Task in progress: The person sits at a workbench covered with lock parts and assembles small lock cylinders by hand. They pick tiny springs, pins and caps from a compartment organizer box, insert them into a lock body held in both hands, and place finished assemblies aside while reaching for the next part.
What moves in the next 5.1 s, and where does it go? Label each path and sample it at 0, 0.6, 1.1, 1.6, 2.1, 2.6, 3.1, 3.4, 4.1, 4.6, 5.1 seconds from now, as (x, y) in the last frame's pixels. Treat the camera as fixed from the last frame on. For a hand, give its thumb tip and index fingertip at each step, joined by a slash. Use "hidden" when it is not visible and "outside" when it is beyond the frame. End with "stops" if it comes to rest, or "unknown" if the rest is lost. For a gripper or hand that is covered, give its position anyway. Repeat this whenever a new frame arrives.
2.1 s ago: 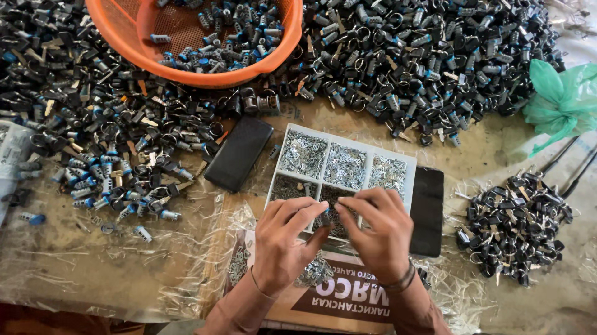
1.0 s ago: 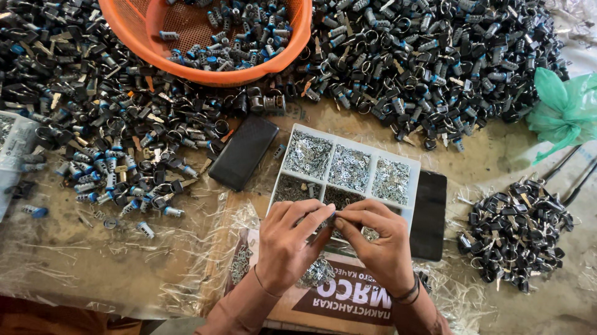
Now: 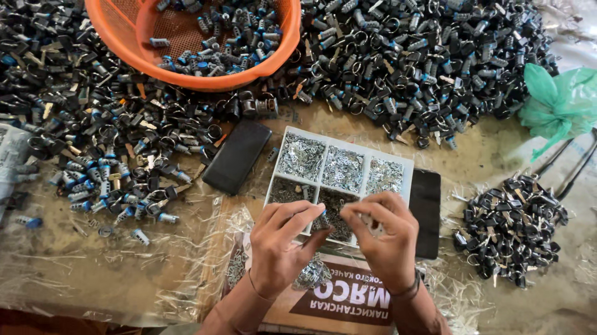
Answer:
grey lock cylinder with blue cap: (321, 219) (324, 222) (325, 222) (317, 235) (302, 271) (325, 334) outside outside outside outside outside
left hand: (327, 230)/(320, 206) (325, 230)/(323, 208) (326, 229)/(324, 208) (320, 243)/(315, 223) (311, 292)/(301, 253) outside/(325, 319) outside outside/(363, 334) outside outside/(347, 326) outside/(355, 328)
right hand: (344, 214)/(348, 208) (336, 230)/(336, 224) (339, 225)/(340, 223) (317, 247)/(321, 229) (338, 306)/(350, 288) (346, 329)/(375, 290) outside outside outside/(367, 325) outside/(362, 305) (340, 329)/(363, 286)

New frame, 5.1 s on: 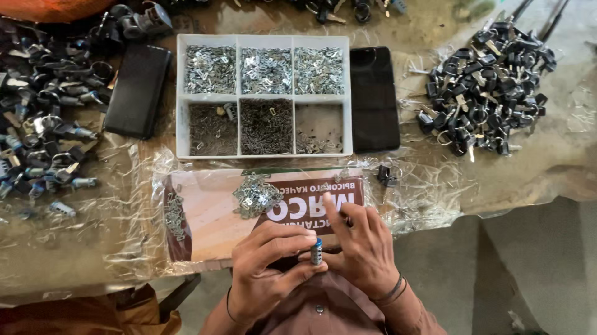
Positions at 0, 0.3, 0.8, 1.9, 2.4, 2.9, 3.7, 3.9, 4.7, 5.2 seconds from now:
grey lock cylinder with blue cap: (316, 252) (317, 254) (319, 261) (251, 246) (286, 250) (291, 253) (286, 256) (275, 249) (280, 249) (297, 257)
left hand: (322, 265)/(310, 239) (323, 268)/(311, 239) (323, 274)/(312, 244) (263, 259)/(242, 236) (292, 264)/(279, 239) (293, 267)/(282, 240) (293, 271)/(278, 245) (284, 262)/(267, 236) (285, 262)/(271, 236) (304, 270)/(286, 243)
right hand: (318, 248)/(328, 200) (336, 262)/(337, 252) (335, 259)/(346, 258) (294, 249)/(302, 210) (316, 246)/(319, 242) (307, 250)/(309, 246) (315, 236)/(318, 224) (310, 225)/(307, 208) (315, 224)/(308, 218) (316, 260)/(316, 253)

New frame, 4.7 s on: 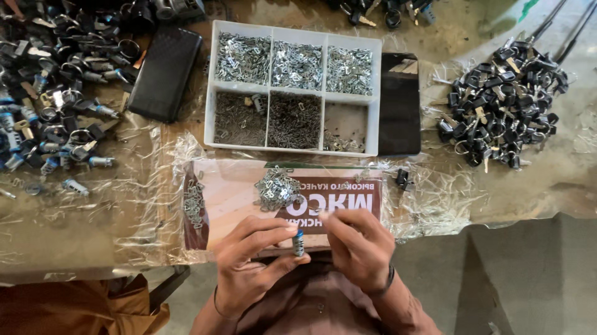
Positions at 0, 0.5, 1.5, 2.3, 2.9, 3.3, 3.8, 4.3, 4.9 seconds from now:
grey lock cylinder with blue cap: (298, 244) (317, 252) (294, 241) (323, 255) (327, 258) (332, 260) (327, 261) (322, 248) (334, 260)
left hand: (301, 257)/(291, 230) (321, 266)/(308, 237) (302, 254)/(286, 231) (325, 270)/(316, 239) (329, 271)/(319, 244) (332, 273)/(327, 247) (334, 275)/(322, 248) (328, 262)/(316, 235) (339, 273)/(327, 243)
right hand: (332, 222)/(327, 215) (331, 257)/(332, 250) (315, 247)/(324, 210) (340, 272)/(341, 264) (353, 266)/(358, 259) (341, 267)/(347, 263) (345, 232)/(351, 215) (345, 253)/(350, 244) (341, 265)/(346, 253)

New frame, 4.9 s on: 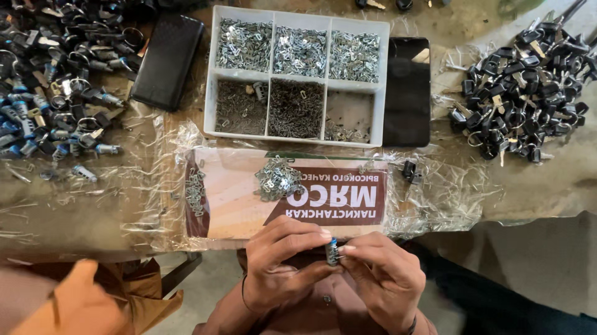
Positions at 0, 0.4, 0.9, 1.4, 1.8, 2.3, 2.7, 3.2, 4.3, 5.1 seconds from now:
grey lock cylinder with blue cap: (332, 252) (331, 252) (322, 238) (326, 232) (327, 240) (316, 244) (229, 219) (300, 237) (304, 237) hidden
black-headed key: (409, 172) (409, 172) (409, 172) (391, 232) (364, 238) (336, 243) (448, 223) (336, 234) (321, 238) hidden
left hand: (337, 266)/(326, 235) (338, 269)/(324, 234) (311, 245)/(319, 231) (325, 237)/(328, 224) (325, 243)/(324, 233) (312, 247)/(311, 238) (240, 224)/(240, 219) (294, 237)/(295, 229) (302, 239)/(293, 225) (273, 202)/(261, 181)
right hand: (341, 258)/(346, 246) (346, 257)/(346, 241) (394, 203)/(409, 192) (388, 233)/(395, 217) (357, 246)/(362, 230) (336, 249)/(340, 235) (435, 224)/(432, 220) (339, 239)/(345, 225) (320, 240)/(320, 227) (467, 82)/(492, 65)

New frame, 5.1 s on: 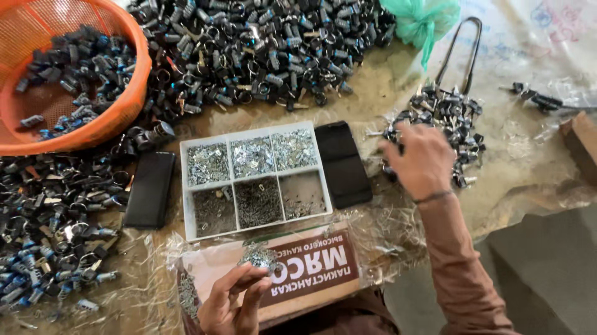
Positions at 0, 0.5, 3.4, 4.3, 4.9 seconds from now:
handful of blue-capped lock cylinders: hidden hidden (106, 93) (226, 191) (221, 210)
left hand: (261, 283)/(246, 266) (322, 287)/(318, 258) (117, 52)/(129, 60) (236, 195)/(232, 181) (227, 213)/(225, 195)
right hand: (387, 141)/(400, 126) (368, 264)/(365, 259) (311, 243)/(315, 238) (316, 254)/(320, 246) (314, 256)/(318, 247)

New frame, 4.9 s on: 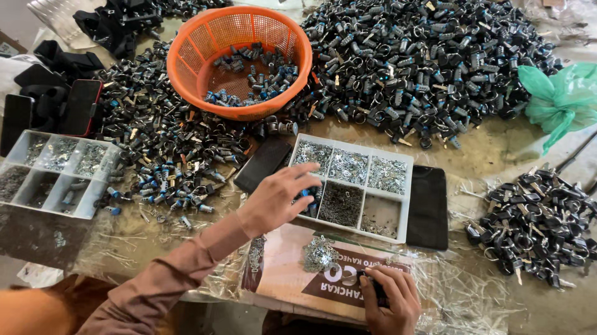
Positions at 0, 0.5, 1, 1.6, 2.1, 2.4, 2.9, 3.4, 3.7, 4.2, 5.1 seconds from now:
black-headed keys on ring: (373, 284) (370, 284) (366, 279) (353, 276) (366, 281) stops
grey lock cylinder with blue cap: hidden hidden (324, 228) (326, 249) (325, 205) (326, 204) (329, 208) (331, 210) (330, 211) (327, 205) (326, 204)
left hand: (310, 203)/(315, 188) (300, 195)/(307, 180) (315, 227)/(322, 213) (329, 249)/(330, 228) (326, 217)/(326, 191) (331, 215)/(323, 192) (336, 220)/(325, 196) (336, 221)/(327, 198) (335, 221)/(328, 198) (330, 217)/(324, 193) (331, 217)/(325, 191)
right hand: (365, 277)/(371, 270) (363, 278)/(371, 269) (374, 279)/(384, 261) (343, 258)/(344, 247) (344, 197)/(346, 192) (342, 209)/(343, 213) (342, 209)/(341, 213) (347, 211)/(342, 215) (345, 212)/(345, 213) (340, 200)/(343, 191) (342, 211)/(342, 213)

